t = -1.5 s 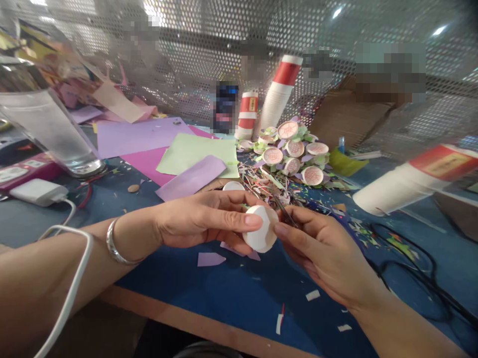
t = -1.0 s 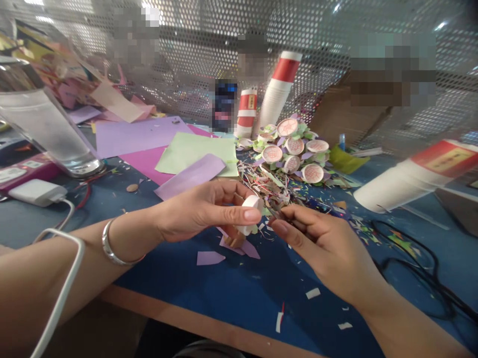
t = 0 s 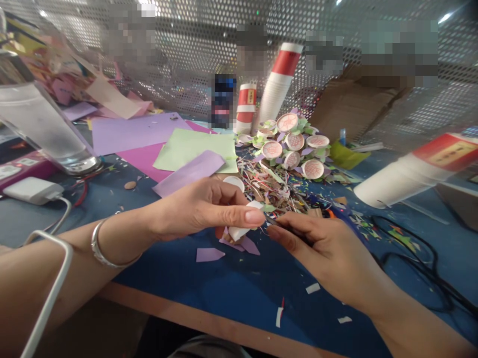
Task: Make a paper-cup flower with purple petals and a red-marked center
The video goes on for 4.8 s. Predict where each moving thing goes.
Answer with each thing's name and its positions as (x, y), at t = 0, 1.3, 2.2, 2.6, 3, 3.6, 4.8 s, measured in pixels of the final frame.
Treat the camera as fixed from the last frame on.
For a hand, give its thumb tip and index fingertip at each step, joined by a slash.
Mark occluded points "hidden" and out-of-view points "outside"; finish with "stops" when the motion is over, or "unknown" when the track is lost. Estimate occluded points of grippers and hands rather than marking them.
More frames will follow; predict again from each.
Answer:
white paper-cup base with jagged rim: (246, 221) (251, 231) (245, 230) (240, 236) (237, 244) (243, 222) (251, 234)
small metal scissors: (284, 227) (285, 229) (283, 223) (277, 236) (272, 245) (277, 217) (279, 224)
left hand: (274, 221)/(244, 229) (261, 236)/(264, 249) (269, 237)/(253, 245) (261, 247)/(256, 252) (259, 261)/(255, 262) (272, 224)/(254, 232) (276, 241)/(262, 243)
right hand: (267, 227)/(282, 252) (271, 235)/(275, 239) (264, 228)/(266, 234) (260, 242)/(262, 246) (260, 256)/(258, 257) (267, 225)/(284, 246) (269, 230)/(295, 257)

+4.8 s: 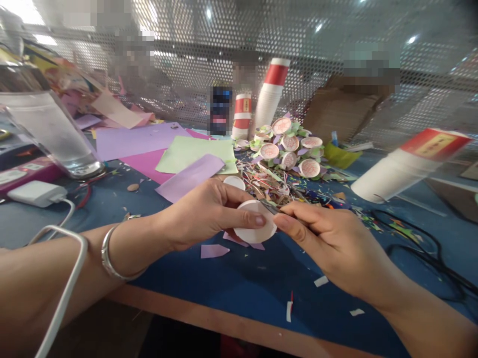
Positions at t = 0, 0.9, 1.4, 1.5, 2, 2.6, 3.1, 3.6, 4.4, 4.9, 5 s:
white paper-cup base with jagged rim: (255, 222) (252, 214) (265, 223) (264, 224) (249, 195) (251, 196) (252, 198) (249, 196) (251, 208) (248, 202) (251, 206)
small metal scissors: (281, 212) (278, 203) (288, 199) (287, 199) (281, 201) (280, 208) (279, 211) (279, 209) (280, 211) (284, 202) (288, 208)
left hand: (280, 224)/(266, 230) (269, 209)/(254, 204) (271, 265)/(281, 214) (269, 263)/(278, 213) (257, 222)/(260, 182) (255, 220)/(264, 183) (261, 226)/(266, 185) (258, 225)/(262, 184) (258, 242)/(267, 196) (255, 234)/(260, 193) (256, 237)/(262, 195)
right hand: (272, 217)/(300, 244) (264, 217)/(267, 221) (270, 219)/(267, 215) (270, 218)/(270, 214) (275, 207)/(276, 223) (268, 214)/(270, 230) (271, 213)/(275, 237) (271, 215)/(277, 238) (270, 219)/(279, 241) (275, 214)/(286, 232) (267, 220)/(280, 228)

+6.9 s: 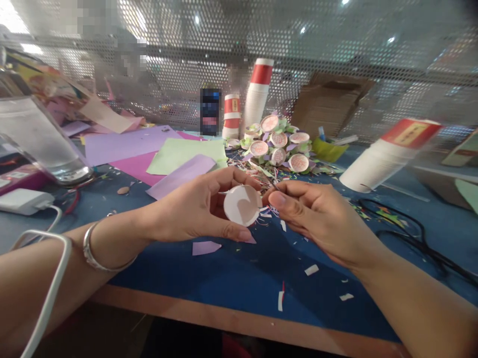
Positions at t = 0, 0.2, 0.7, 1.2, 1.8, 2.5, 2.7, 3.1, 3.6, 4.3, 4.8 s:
white paper-cup base with jagged rim: (242, 206) (239, 193) (238, 186) (239, 193) (235, 191) (237, 191) (236, 192) (240, 194) (238, 204) (241, 213) (239, 219)
small metal scissors: (273, 186) (271, 183) (269, 193) (269, 196) (267, 201) (274, 197) (275, 198) (277, 196) (273, 200) (272, 206) (270, 209)
left hand: (255, 243)/(259, 192) (256, 221)/(255, 182) (252, 215)/(248, 169) (248, 216)/(254, 177) (249, 220)/(249, 180) (258, 218)/(246, 179) (258, 218)/(244, 179) (252, 201)/(246, 181) (248, 201)/(242, 196) (254, 212)/(250, 210) (264, 216)/(250, 225)
right hand: (266, 196)/(271, 212) (268, 190)/(281, 214) (260, 196)/(276, 220) (261, 200)/(261, 219) (261, 206)/(267, 230) (263, 201)/(279, 222) (263, 201)/(280, 223) (265, 199)/(279, 217) (262, 204)/(281, 221) (262, 211)/(269, 221) (260, 219)/(265, 223)

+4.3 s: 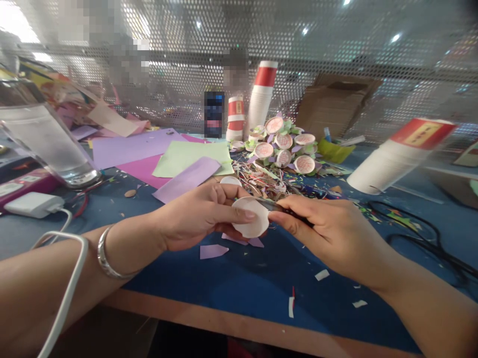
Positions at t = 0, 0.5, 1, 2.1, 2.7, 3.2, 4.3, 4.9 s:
white paper-cup base with jagged rim: (249, 217) (248, 222) (246, 222) (247, 221) (248, 225) (244, 223) (246, 241) (248, 254)
small metal scissors: (281, 209) (278, 212) (276, 215) (280, 212) (279, 214) (278, 214) (283, 216) (287, 222)
left hand: (264, 216)/(259, 214) (274, 220)/(259, 229) (269, 222)/(260, 227) (266, 212)/(260, 231) (273, 219)/(263, 236) (266, 220)/(261, 235) (281, 243)/(258, 249) (292, 256)/(262, 266)
right hand: (271, 214)/(278, 224) (269, 223)/(273, 226) (268, 227)/(267, 223) (270, 221)/(277, 227) (269, 221)/(278, 234) (268, 221)/(275, 234) (267, 226)/(276, 233) (274, 235)/(284, 241)

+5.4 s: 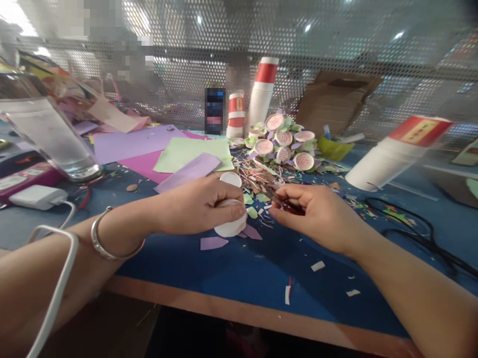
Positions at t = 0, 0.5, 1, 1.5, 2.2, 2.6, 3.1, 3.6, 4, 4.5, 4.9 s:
white paper-cup base with jagged rim: (230, 218) (235, 234) (235, 234) (235, 234) (231, 235) (249, 210) (251, 202) (248, 203) (256, 206) (251, 199) (249, 199)
white paper-cup base with smooth rim: (230, 181) (230, 182) (235, 169) (261, 188) (258, 195) (256, 197) (256, 202) (255, 207) (255, 212) (248, 208) (245, 207)
small metal scissors: (281, 200) (276, 190) (279, 188) (285, 183) (283, 188) (278, 191) (276, 190) (271, 186) (275, 185) (280, 188) (282, 193)
left hand: (245, 212)/(232, 227) (225, 191)/(229, 185) (226, 179)/(232, 179) (246, 193)/(255, 199) (226, 217)/(233, 221) (241, 194)/(241, 194) (237, 193)/(239, 192) (233, 193)/(236, 192) (247, 197)/(252, 190) (245, 193)/(254, 193) (245, 192)/(253, 193)
right hand: (267, 210)/(279, 216) (270, 199)/(286, 209) (268, 198)/(281, 206) (270, 186)/(277, 194) (265, 198)/(275, 199) (263, 200)/(271, 205) (261, 199)/(268, 208) (262, 194)/(272, 211) (265, 193)/(278, 207) (268, 190)/(270, 196) (259, 204)/(267, 201)

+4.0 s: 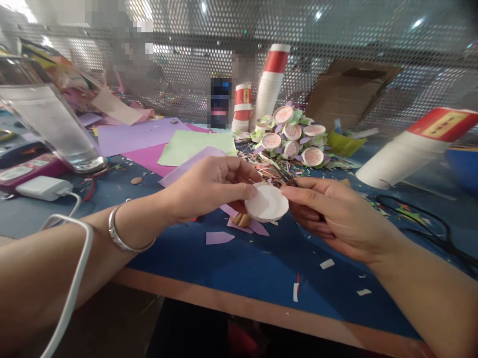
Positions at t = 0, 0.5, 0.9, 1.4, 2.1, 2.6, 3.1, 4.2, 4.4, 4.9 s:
white paper-cup base with jagged rim: (266, 201) (261, 193) (259, 194) (262, 190) (279, 194) (274, 196) (263, 197) (271, 192) (263, 185) (262, 195)
white paper-cup base with smooth rim: (266, 207) (258, 202) (255, 202) (257, 198) (260, 174) (259, 195) (256, 197) (264, 189) (257, 183) (256, 192)
small metal scissors: (287, 179) (292, 182) (295, 187) (295, 186) (300, 181) (300, 183) (293, 184) (293, 185) (294, 180) (284, 192)
left hand: (257, 191)/(261, 184) (253, 187)/(263, 187) (253, 186)/(263, 187) (266, 191)/(268, 183) (268, 162)/(260, 154) (268, 188)/(257, 179) (269, 200)/(271, 164) (281, 220)/(277, 181) (275, 214)/(263, 176) (274, 218)/(261, 184)
right hand: (276, 187)/(289, 203) (280, 184)/(280, 190) (269, 199)/(277, 196) (271, 195)/(278, 191) (277, 186)/(286, 187) (275, 189)/(282, 186) (268, 193)/(274, 186) (266, 196)/(275, 184) (270, 189)/(280, 182) (259, 208)/(268, 187)

